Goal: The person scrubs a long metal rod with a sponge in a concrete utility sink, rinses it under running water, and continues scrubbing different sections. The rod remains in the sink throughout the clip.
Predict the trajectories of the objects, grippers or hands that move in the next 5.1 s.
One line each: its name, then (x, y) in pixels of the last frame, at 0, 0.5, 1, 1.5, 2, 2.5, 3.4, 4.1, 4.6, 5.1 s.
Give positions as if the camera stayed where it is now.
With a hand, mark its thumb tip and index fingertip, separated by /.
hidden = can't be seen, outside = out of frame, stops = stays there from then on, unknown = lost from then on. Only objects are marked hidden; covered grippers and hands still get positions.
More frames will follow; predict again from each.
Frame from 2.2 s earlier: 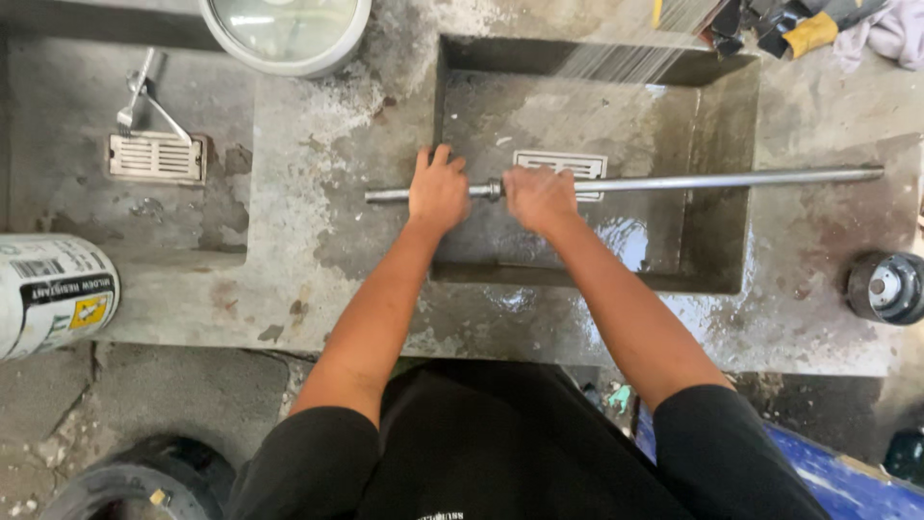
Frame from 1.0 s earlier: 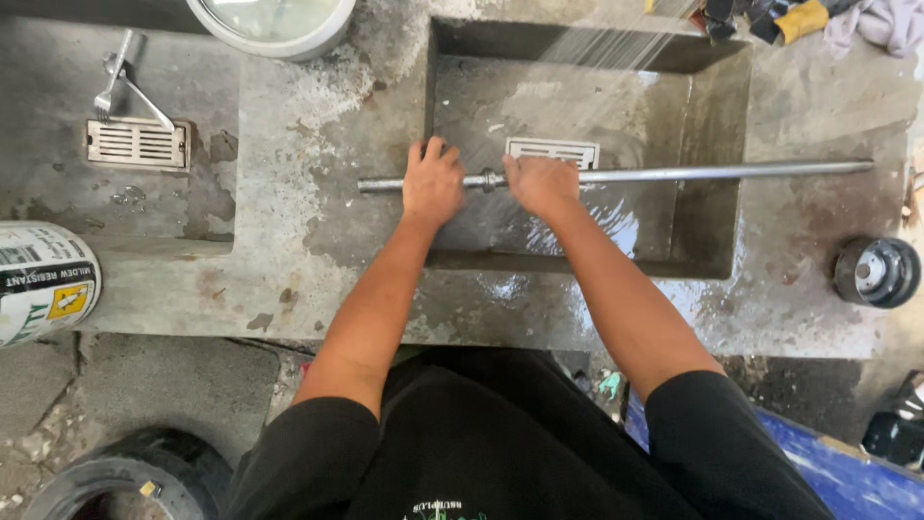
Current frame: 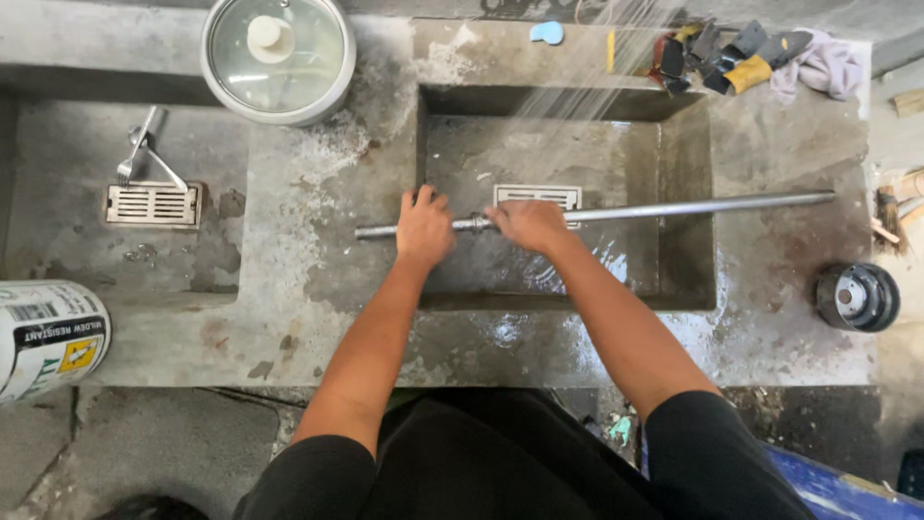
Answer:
left hand: (447, 227)/(445, 220) (445, 232)/(443, 225) (450, 228)/(448, 223) (452, 228)/(450, 222) (451, 228)/(450, 222) (451, 230)/(450, 224) (447, 229)/(446, 221) (457, 241)/(449, 219) (461, 246)/(451, 225) (469, 246)/(453, 229)

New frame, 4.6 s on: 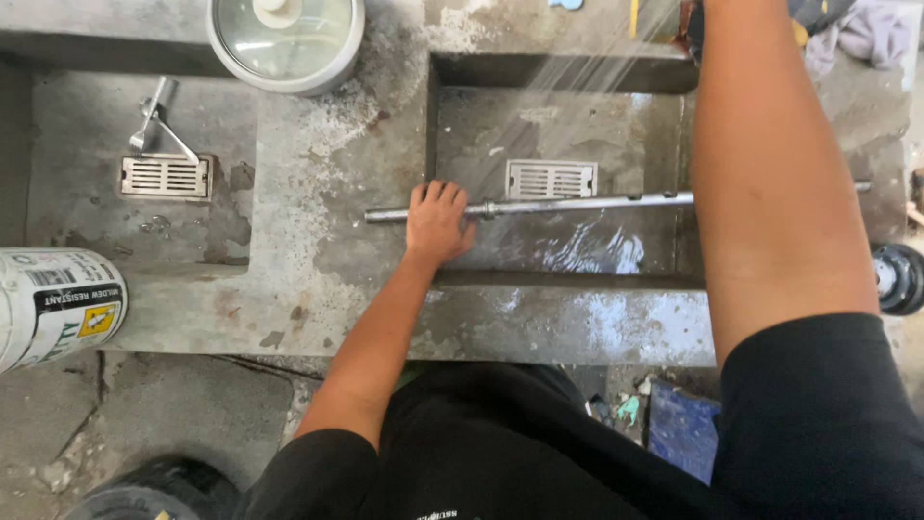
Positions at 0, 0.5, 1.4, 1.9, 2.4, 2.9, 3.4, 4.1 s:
dark square of sandpaper: hidden hidden (532, 194) (387, 173) (379, 171) stops
left hand: (471, 223)/(461, 201) (480, 222)/(464, 205) (479, 221)/(467, 192) (379, 186)/(366, 174) (358, 196)/(372, 190) (464, 171)/(511, 154) (486, 173)/(503, 151) (535, 206)/(535, 200)

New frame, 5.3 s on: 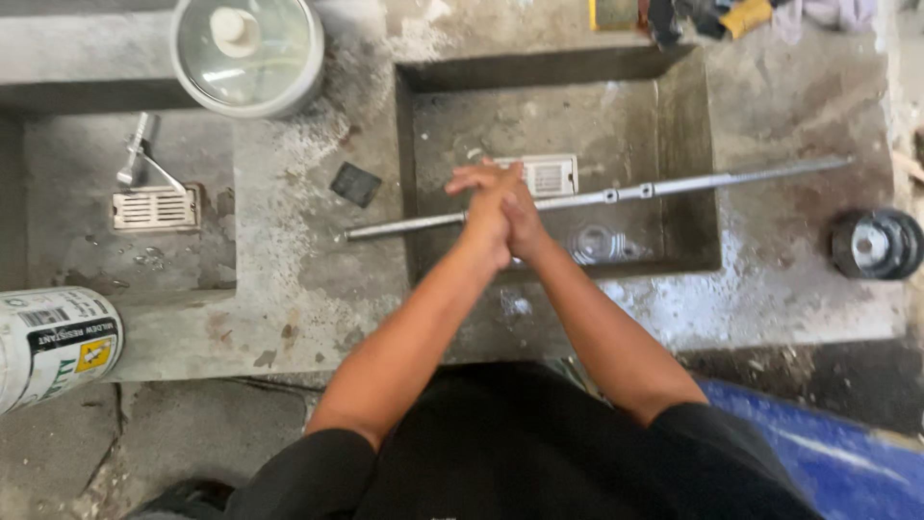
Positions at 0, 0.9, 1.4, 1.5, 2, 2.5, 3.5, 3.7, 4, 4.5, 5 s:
left hand: (494, 151)/(498, 153) (543, 179)/(537, 165) (568, 164)/(555, 177) (553, 159)/(556, 159) (542, 176)/(499, 160) (539, 180)/(528, 170) (539, 172)/(525, 182) (585, 183)/(560, 194) (571, 168)/(553, 175) (588, 142)/(564, 167) (458, 67)/(478, 101)
right hand: (488, 201)/(451, 173) (536, 142)/(477, 162) (562, 151)/(478, 158) (556, 151)/(486, 146) (554, 159)/(476, 164) (527, 156)/(480, 167) (537, 144)/(472, 159) (574, 152)/(467, 135) (564, 138)/(468, 150) (578, 137)/(502, 135) (651, 60)/(615, 70)

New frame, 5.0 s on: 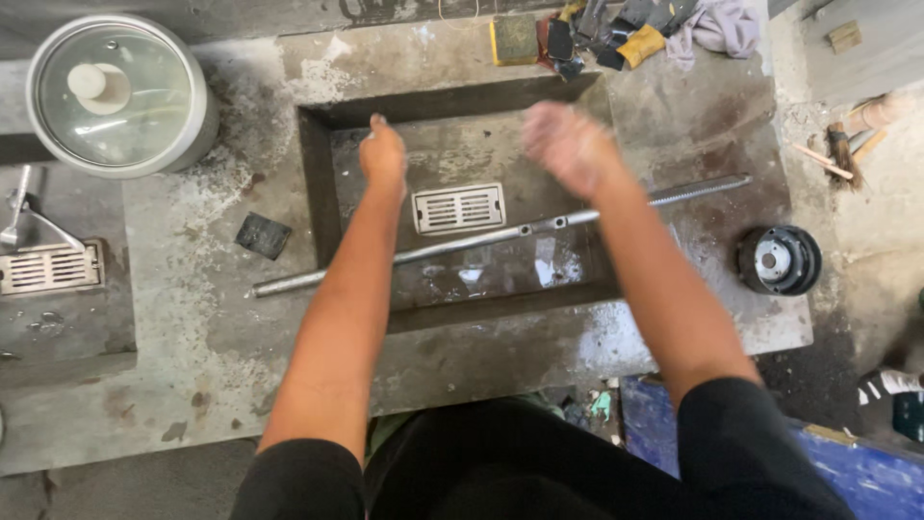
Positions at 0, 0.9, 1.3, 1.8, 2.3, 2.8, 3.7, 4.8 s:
long metal rod: (505, 234) (505, 234) (505, 234) (505, 234) (522, 234) (542, 225) (540, 224) (570, 225)
black and yellow scouring sponge: hidden outside (533, 133) (449, 194) (337, 260) (315, 246) (365, 256) (399, 228)
left hand: (378, 102)/(403, 134) (358, 134)/(366, 157) (468, 167)/(466, 171) (421, 207)/(434, 212) (348, 265)/(350, 248) (321, 257)/(323, 232) (363, 269)/(363, 252) (418, 244)/(415, 244)
right hand: (562, 92)/(530, 103) outside (563, 127)/(581, 111) (484, 191)/(481, 182) (438, 230)/(455, 216) (462, 214)/(488, 222) (469, 211)/(489, 219) (515, 206)/(534, 221)

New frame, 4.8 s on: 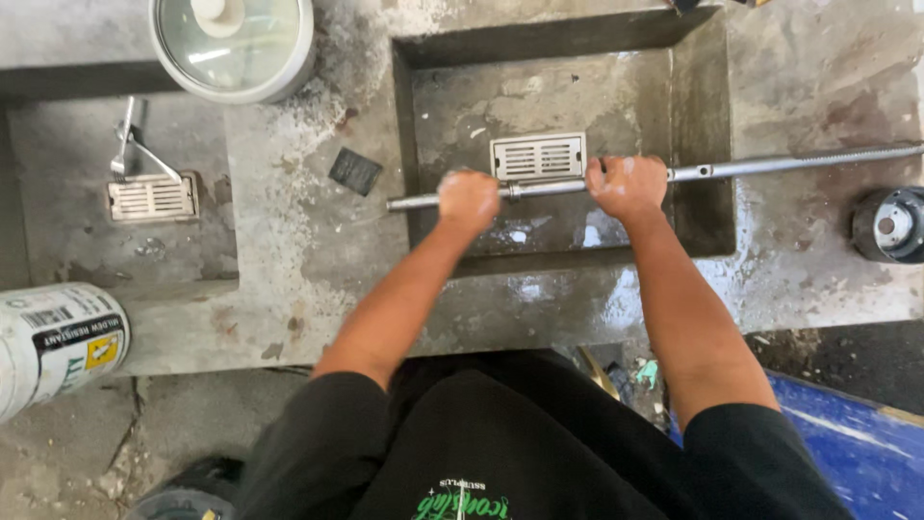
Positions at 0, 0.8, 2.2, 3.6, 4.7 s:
black and yellow scouring sponge: (465, 176) (428, 179) (479, 187) (444, 186) (503, 184)
left hand: (483, 194)/(480, 194) (435, 194)/(447, 180) (484, 199)/(488, 184) (455, 209)/(462, 188) (487, 177)/(489, 171)
right hand: (590, 158)/(606, 175) (584, 157)/(603, 169) (580, 156)/(600, 159) (579, 161)/(600, 166) (521, 169)/(523, 161)

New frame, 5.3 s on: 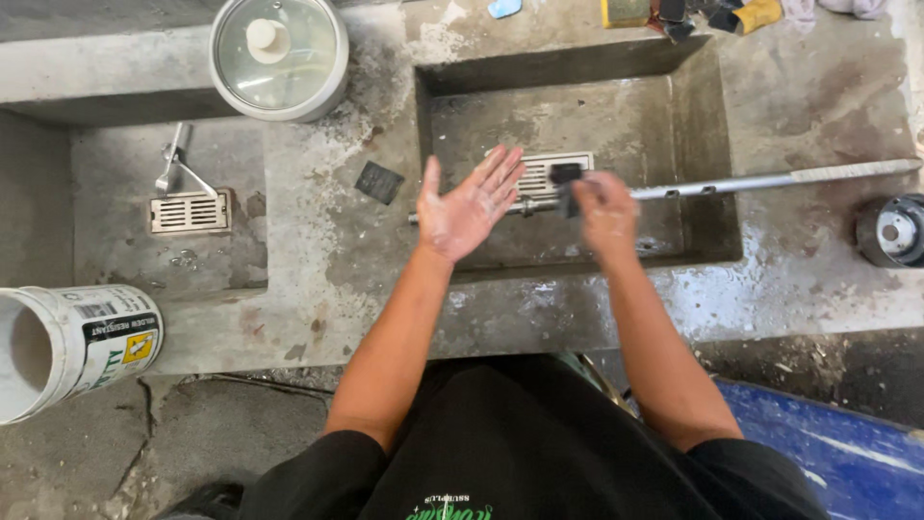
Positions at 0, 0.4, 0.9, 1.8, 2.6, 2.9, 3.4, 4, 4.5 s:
long metal rod: (664, 192) (664, 192) (658, 192) (652, 179) (652, 196) (653, 200) (649, 203) (649, 209) (654, 214)
black and yellow scouring sponge: (567, 188) (573, 198) (574, 197) (574, 187) (624, 197) (660, 196) (642, 201) (606, 209) (654, 211)
left hand: (436, 157)/(510, 150) (463, 181)/(500, 167) (478, 224)/(468, 214) (479, 216)/(461, 201) (473, 223)/(465, 213) (470, 220)/(466, 217) (470, 225)/(465, 217) (482, 238)/(468, 229) (479, 240)/(470, 231)
right hand: (576, 182)/(582, 173) (556, 210)/(553, 199) (557, 208)/(557, 193) (559, 193)/(559, 178) (593, 198)/(594, 186) (616, 200)/(614, 191) (600, 208)/(598, 200) (589, 218)/(584, 207) (612, 216)/(607, 206)

